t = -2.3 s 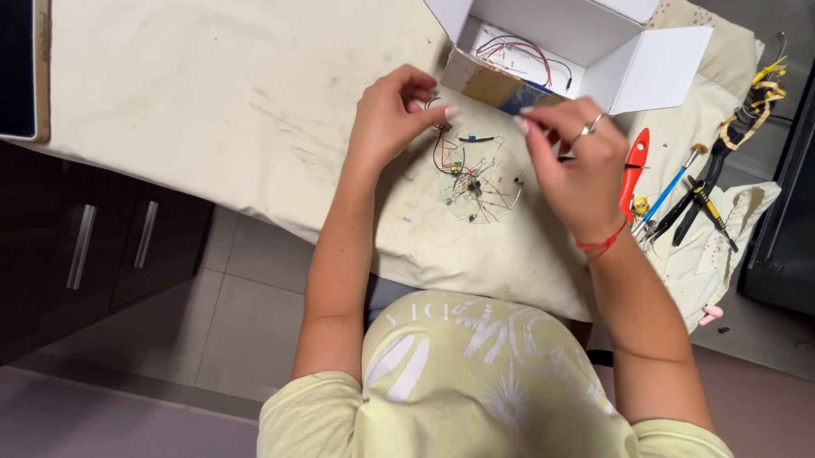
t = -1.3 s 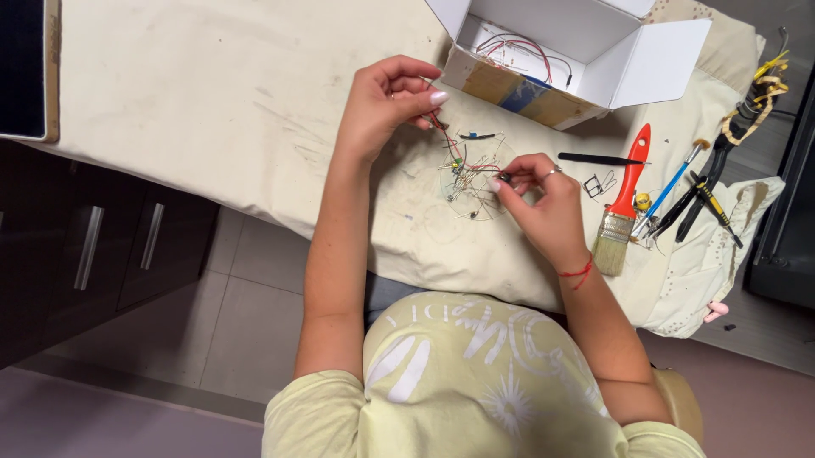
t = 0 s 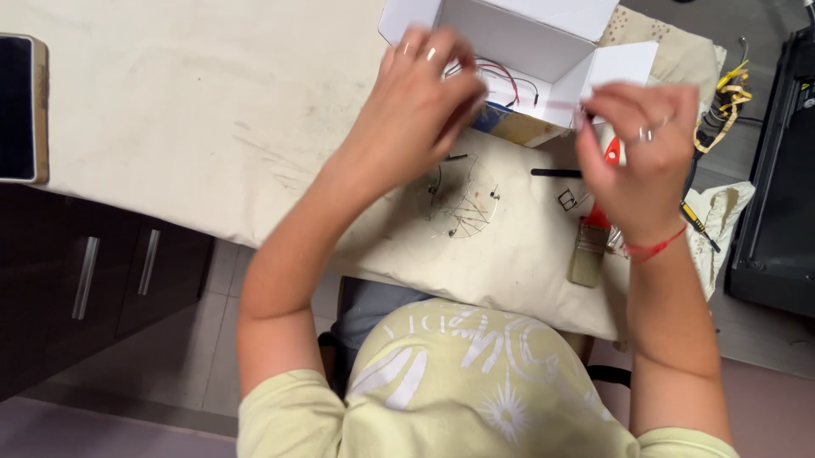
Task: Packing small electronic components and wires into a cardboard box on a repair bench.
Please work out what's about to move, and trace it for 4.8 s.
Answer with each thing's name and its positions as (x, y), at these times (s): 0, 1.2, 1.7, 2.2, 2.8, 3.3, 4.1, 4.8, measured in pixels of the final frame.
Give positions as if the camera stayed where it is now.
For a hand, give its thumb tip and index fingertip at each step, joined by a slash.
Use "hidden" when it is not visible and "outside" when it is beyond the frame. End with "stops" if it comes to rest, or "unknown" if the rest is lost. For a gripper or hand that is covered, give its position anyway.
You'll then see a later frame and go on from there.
red and black wire assembly: (525, 104) (515, 73) (488, 70) stops
left hand: (480, 97)/(468, 100) (507, 50)/(473, 69) (425, 123)/(426, 124) (420, 171)/(431, 150) (420, 168)/(418, 160) (433, 166)/(429, 160) (462, 175)/(470, 169) (467, 175)/(474, 167)
right hand: (583, 105)/(586, 104) (542, 64)/(563, 83) (492, 165)/(493, 166) (466, 175)/(484, 157) (472, 167)/(486, 162) (487, 162)/(501, 161) (486, 164)/(500, 168) (497, 161)/(509, 164)

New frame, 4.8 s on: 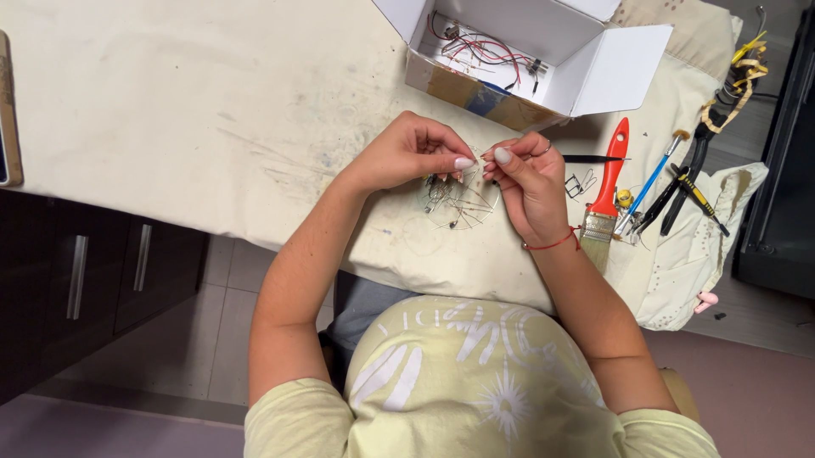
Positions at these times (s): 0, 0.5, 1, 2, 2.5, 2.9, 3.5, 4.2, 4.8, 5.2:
thin silver component lead: (480, 159) (484, 154) (534, 83) hidden hidden hidden hidden hidden hidden hidden
thin silver component lead: hidden hidden hidden (450, 153) (453, 155) (450, 157) (455, 166) (448, 135) (466, 158) (471, 162)
left hand: (468, 169)/(475, 160) (465, 159)/(470, 150) (443, 122)/(449, 115) (454, 139)/(458, 117) (456, 142)/(461, 120) (454, 142)/(461, 116) (460, 157)/(466, 121) (452, 141)/(450, 117) (455, 160)/(462, 150) (459, 178)/(470, 167)
right hand: (498, 151)/(511, 154) (507, 151)/(522, 157) (547, 85)/(559, 85) (447, 171)/(455, 157) (453, 173)/(453, 163) (452, 181)/(451, 172) (459, 182)/(460, 172) (456, 186)/(456, 164) (479, 158)/(479, 157) (479, 154)/(483, 152)

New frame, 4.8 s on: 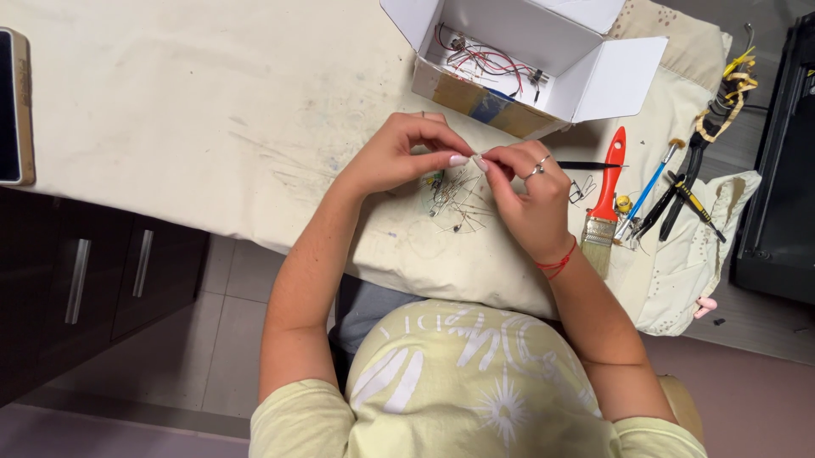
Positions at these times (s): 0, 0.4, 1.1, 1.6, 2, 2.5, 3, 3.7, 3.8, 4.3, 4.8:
thin silver component lead: (472, 156) (476, 162) (471, 160) (480, 156) (481, 158) (509, 153) hidden hidden hidden hidden hidden
left hand: (462, 159)/(468, 149) (465, 177)/(476, 166) (463, 177)/(472, 166) (464, 174)/(471, 162) (464, 176)/(473, 165) (457, 172)/(465, 158) (446, 140)/(454, 131) (436, 113)/(444, 110) (437, 112)/(444, 110) (442, 118)/(448, 112) (460, 147)/(463, 137)
right hand: (485, 157)/(485, 155) (484, 154)/(488, 153) (477, 157)/(486, 155) (489, 149)/(491, 153) (492, 150)/(489, 156) (531, 142)/(531, 149) (561, 65)/(583, 29) (471, 167)/(471, 149) (464, 163)/(470, 152) (467, 158)/(473, 160) (483, 156)/(478, 145)

